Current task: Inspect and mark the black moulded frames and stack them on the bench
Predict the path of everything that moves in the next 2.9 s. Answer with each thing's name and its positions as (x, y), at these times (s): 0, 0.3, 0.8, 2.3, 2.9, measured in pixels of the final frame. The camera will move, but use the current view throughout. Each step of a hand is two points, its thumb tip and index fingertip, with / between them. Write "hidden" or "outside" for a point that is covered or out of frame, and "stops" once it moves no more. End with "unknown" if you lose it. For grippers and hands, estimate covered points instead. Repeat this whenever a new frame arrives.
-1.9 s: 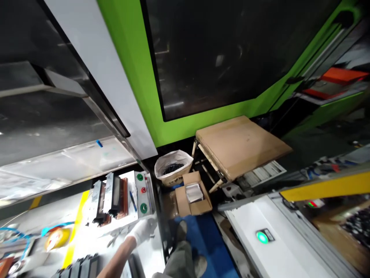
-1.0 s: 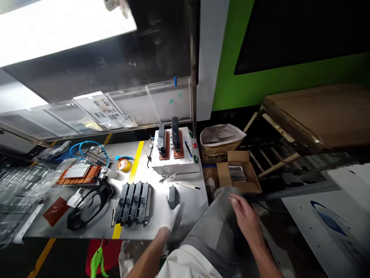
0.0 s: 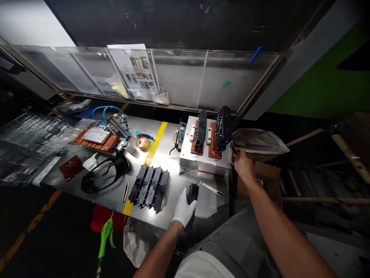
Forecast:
black moulded frame: (191, 201) (193, 203) (214, 251) (231, 263) (211, 216)
blue marker pen: (234, 148) (255, 197) (283, 248) (309, 265) outside
left hand: (195, 202)/(185, 189) (197, 210)/(189, 191) (223, 247)/(220, 219) (241, 259)/(234, 227) (214, 209)/(206, 195)
right hand: (235, 156)/(238, 150) (252, 195)/(252, 184) (286, 239)/(259, 228) (288, 244)/(277, 241) outside

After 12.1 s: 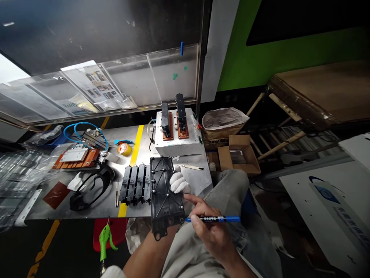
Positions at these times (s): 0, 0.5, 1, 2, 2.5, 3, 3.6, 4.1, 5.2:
black moulded frame: hidden hidden (173, 187) (167, 179) (164, 175) stops
blue marker pen: (213, 219) (200, 235) (230, 208) hidden hidden hidden (248, 182) (243, 182) (236, 210)
black moulded frame: (181, 111) (181, 111) (181, 111) (181, 111) (183, 137) (186, 175) (198, 206) (204, 212) (178, 173)
right hand: (193, 217)/(192, 224) (177, 240)/(173, 234) (208, 202)/(203, 199) unknown

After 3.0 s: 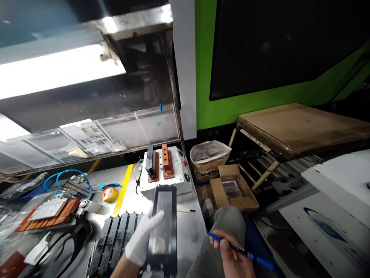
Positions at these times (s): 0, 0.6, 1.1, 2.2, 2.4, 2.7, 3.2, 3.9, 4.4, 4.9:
blue marker pen: hidden (227, 232) (220, 234) outside outside outside (230, 268) (200, 268) (199, 268) (222, 249)
black moulded frame: (163, 229) (179, 274) outside (157, 227) (158, 229) (156, 229) (164, 243) (169, 242) (169, 242) (174, 253)
left hand: (164, 209)/(167, 205) (180, 271)/(184, 244) outside/(190, 250) (153, 217)/(155, 211) (152, 217)/(154, 209) (151, 217)/(152, 210) (155, 220)/(162, 219) (163, 228)/(163, 221) (164, 228)/(164, 223) (163, 225)/(175, 232)

